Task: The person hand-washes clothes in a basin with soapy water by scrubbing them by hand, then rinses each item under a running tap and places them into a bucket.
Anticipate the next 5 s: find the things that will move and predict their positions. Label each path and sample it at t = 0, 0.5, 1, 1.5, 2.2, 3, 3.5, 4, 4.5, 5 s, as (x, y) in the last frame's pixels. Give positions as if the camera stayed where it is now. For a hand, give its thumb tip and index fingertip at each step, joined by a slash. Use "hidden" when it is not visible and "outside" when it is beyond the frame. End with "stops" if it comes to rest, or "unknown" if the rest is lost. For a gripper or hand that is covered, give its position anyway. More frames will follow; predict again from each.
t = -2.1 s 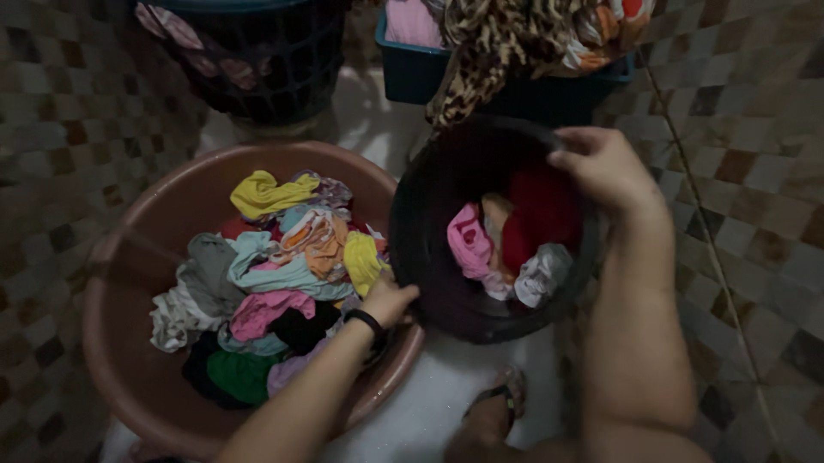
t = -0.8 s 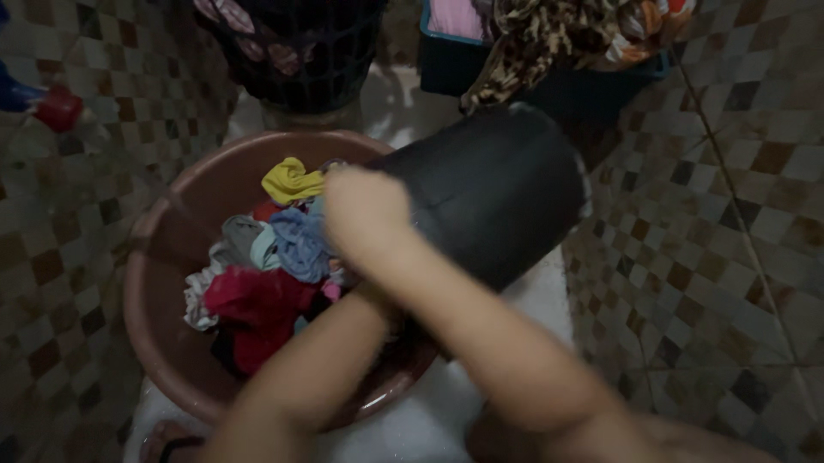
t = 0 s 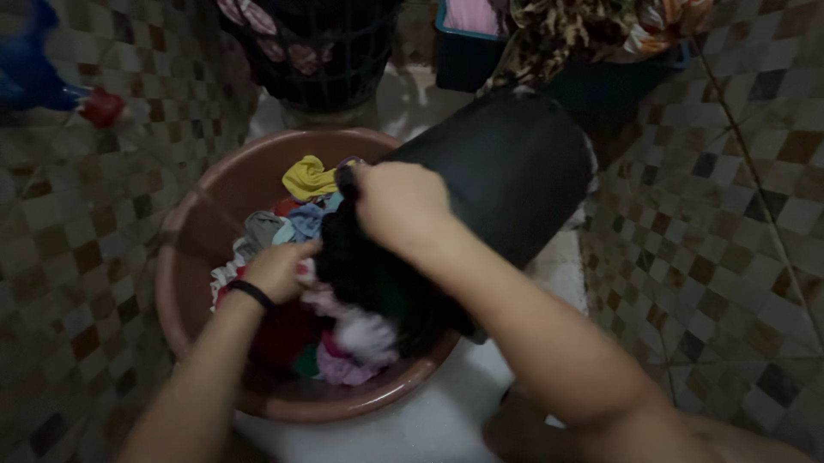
black plastic bucket: (474, 199) (516, 225) (551, 223) (525, 178) (559, 171) (563, 219) (570, 190) stops
gray floral cloth: hidden (449, 280) (400, 260) (424, 294) (422, 263) (410, 259) (422, 259) (375, 215) (240, 183) (217, 192)
dark green garment: (376, 286) (360, 320) (331, 317) stops
pale pink garment: (322, 296) (280, 318) stops
left hand: (304, 278)/(318, 247) (418, 229)/(408, 220) (390, 291)/(398, 261) (436, 282)/(446, 273) (455, 264)/(455, 254) (476, 244)/(464, 241) (457, 295)/(442, 245) (356, 183)/(352, 170) (199, 163)/(229, 161) (159, 175)/(196, 154)
right hand: (369, 194)/(356, 174) (525, 175)/(524, 140) (631, 167)/(639, 148) (490, 187)/(498, 153) (531, 216)/(533, 179) (667, 165)/(679, 156) (501, 162)/(500, 148) (396, 235)/(400, 203) (246, 145)/(245, 143) (214, 143)/(242, 132)

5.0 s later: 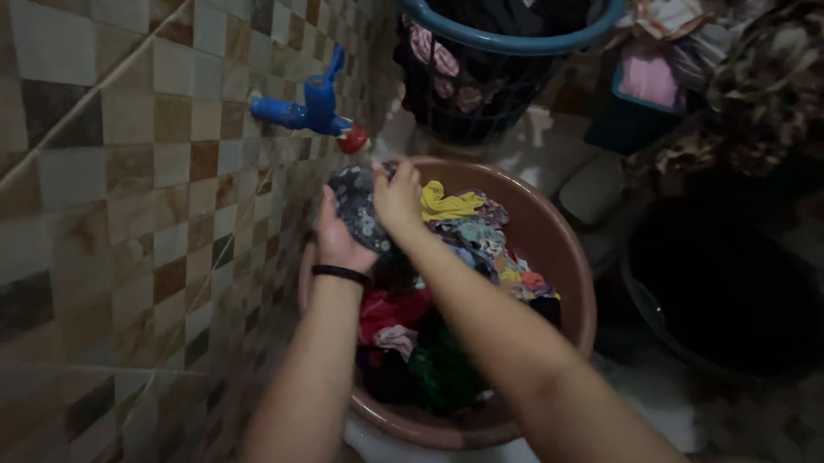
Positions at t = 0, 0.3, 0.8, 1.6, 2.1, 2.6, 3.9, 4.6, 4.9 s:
gray floral cloth: (360, 208) (360, 198) (357, 200) (381, 217) (374, 206) (370, 205) (360, 201) (381, 191) (377, 181)
left hand: (327, 187)/(360, 174) (349, 191)/(365, 184) (346, 181)/(365, 190) (370, 238)/(331, 192) (399, 233)/(391, 201) (394, 212)/(380, 204) (319, 186)/(358, 167) (340, 167)/(354, 170) (329, 151)/(344, 159)
right hand: (372, 164)/(393, 157) (353, 190)/(381, 163) (366, 192)/(361, 188) (388, 195)/(382, 154) (362, 174)/(353, 158) (348, 166)/(353, 175) (373, 155)/(365, 131) (426, 169)/(393, 166) (379, 244)/(377, 248)

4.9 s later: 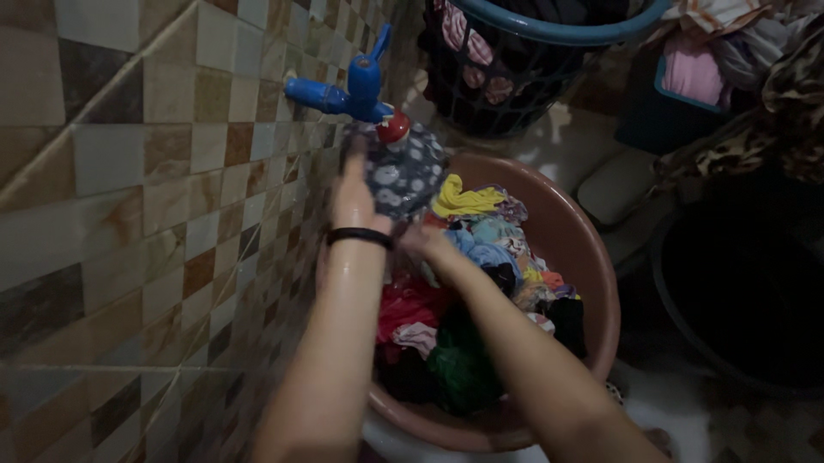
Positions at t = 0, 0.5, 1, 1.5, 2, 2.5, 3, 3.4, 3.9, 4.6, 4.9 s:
gray floral cloth: (402, 170) (362, 157) (388, 171) (407, 179) (391, 197) (378, 173) (404, 172) (406, 181) (402, 187) (430, 212) (504, 235)
left hand: (356, 135)/(369, 144) (308, 132)/(335, 116) (337, 162)/(364, 144) (364, 184)/(381, 186) (364, 166)/(376, 159) (351, 159)/(345, 162) (408, 152)/(397, 167) (401, 168)/(367, 129) (392, 161)/(383, 159) (416, 183)/(422, 198) (469, 235)/(455, 220)
right hand: (397, 235)/(393, 238) (455, 245)/(449, 242) (389, 217)/(373, 227) (412, 153)/(418, 137) (410, 175)/(415, 142) (377, 171)/(386, 153) (411, 156)/(400, 165) (420, 155)/(405, 155) (396, 187)/(404, 172) (435, 186)/(422, 188) (562, 205)/(552, 198)

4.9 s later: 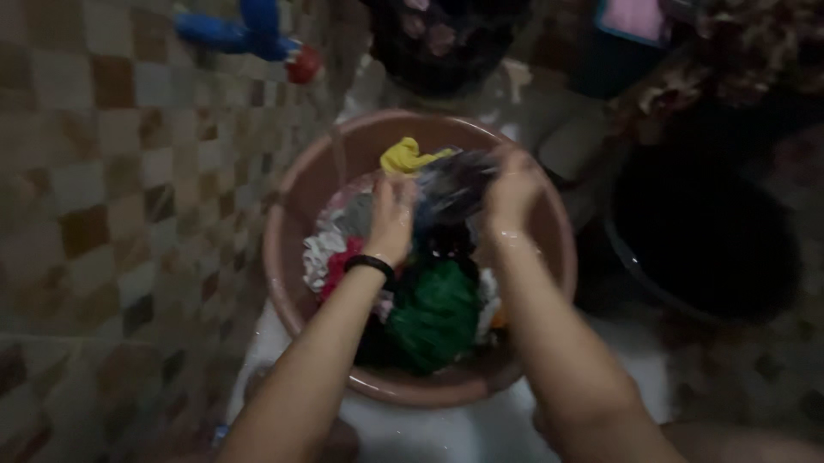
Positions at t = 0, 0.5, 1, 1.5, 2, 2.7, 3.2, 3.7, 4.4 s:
gray floral cloth: (453, 186) (546, 225) (642, 264) (642, 264) (642, 264) (642, 264) (642, 264) (642, 264) hidden
black garment: hidden (544, 326) (544, 326) (544, 326) (544, 326) (516, 272) (503, 267) (439, 215) (365, 206)
dark green garment: (434, 313) (436, 334) (356, 240) (364, 274) (467, 238) (437, 273) stops
light blue garment: (435, 211) (435, 211) (435, 211) (434, 246) (488, 192) (460, 185) stops
white garment with orange trim: (492, 306) (492, 306) (492, 306) (474, 331) (526, 328) (490, 316) (466, 356) (443, 330) (443, 330)
black garment with pink dots: (447, 240) (448, 244) (394, 179) (387, 161) stops
peach and white patterned garment: hidden (491, 268) (491, 268) (487, 282) (554, 199) (521, 218) stops
left hand: (419, 190)/(406, 177) (433, 257)/(427, 233) (406, 250)/(391, 207) (428, 310)/(413, 303) (501, 223)/(489, 191) (486, 350)/(481, 346) (486, 346)/(486, 346) (357, 258)/(352, 243) (342, 161)/(346, 129)
right hand: (510, 154)/(501, 150) (688, 217)/(735, 208) (474, 285)/(471, 251) (474, 292)/(484, 272) (548, 208)/(570, 194) (509, 250)/(531, 224) (518, 244)/(519, 243) (457, 130)/(462, 115) (340, 144)/(341, 141)

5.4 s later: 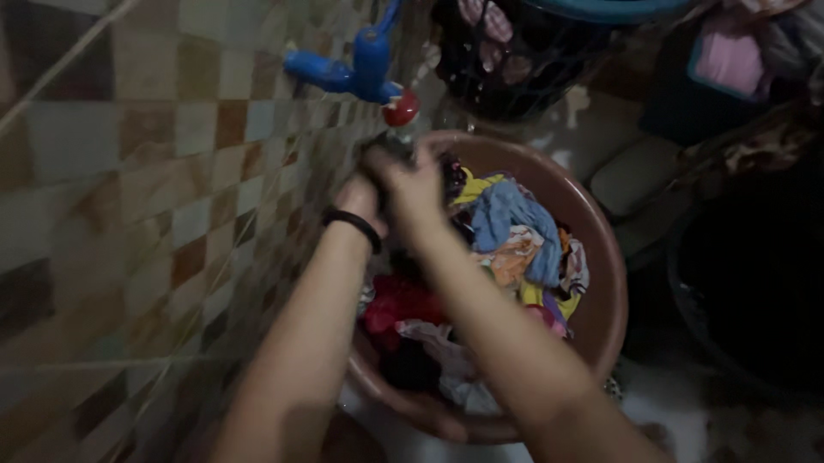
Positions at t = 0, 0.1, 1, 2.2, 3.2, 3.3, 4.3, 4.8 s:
black garment: (390, 174) (367, 180) (407, 202) (429, 180) (436, 204) (424, 197) (386, 189) (377, 166)
left hand: (367, 167)/(371, 180) (345, 159)/(371, 150) (409, 163)/(407, 157) (390, 166)/(399, 166) (413, 196)/(417, 157) (407, 193)/(409, 167) (361, 135)/(393, 132) (353, 109)/(354, 128)
right hand: (377, 157)/(386, 142) (352, 175)/(364, 163) (418, 168)/(405, 167) (449, 99)/(437, 94) (431, 126)/(424, 122) (427, 123)/(423, 122) (393, 215)/(389, 188) (370, 244)/(405, 164)

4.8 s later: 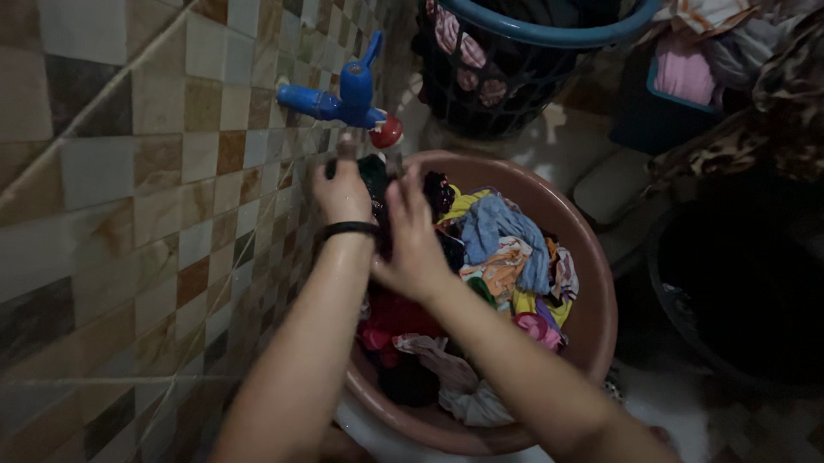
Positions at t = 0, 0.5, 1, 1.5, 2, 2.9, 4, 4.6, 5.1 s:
black garment: (369, 186) (388, 185) (447, 223) (662, 288) hidden hidden hidden hidden hidden
black garment: (390, 270) (390, 270) (390, 270) (390, 270) (451, 286) (396, 185) (401, 205) (382, 179) (391, 193)
left hand: (345, 135)/(347, 152) (367, 145)/(378, 156) (452, 175)/(455, 199) (530, 253)/(526, 260) (432, 271)/(428, 247) (353, 148)/(399, 146) (362, 133)/(381, 130) (355, 134)/(351, 121) (366, 142)/(375, 162)
right hand: (365, 261)/(395, 183) (370, 211)/(381, 182) (432, 252)/(428, 231) (701, 288)/(663, 279) (466, 272)/(463, 263) (392, 166)/(398, 139) (406, 230)/(410, 200) (399, 192)/(439, 164) (378, 214)/(401, 164)

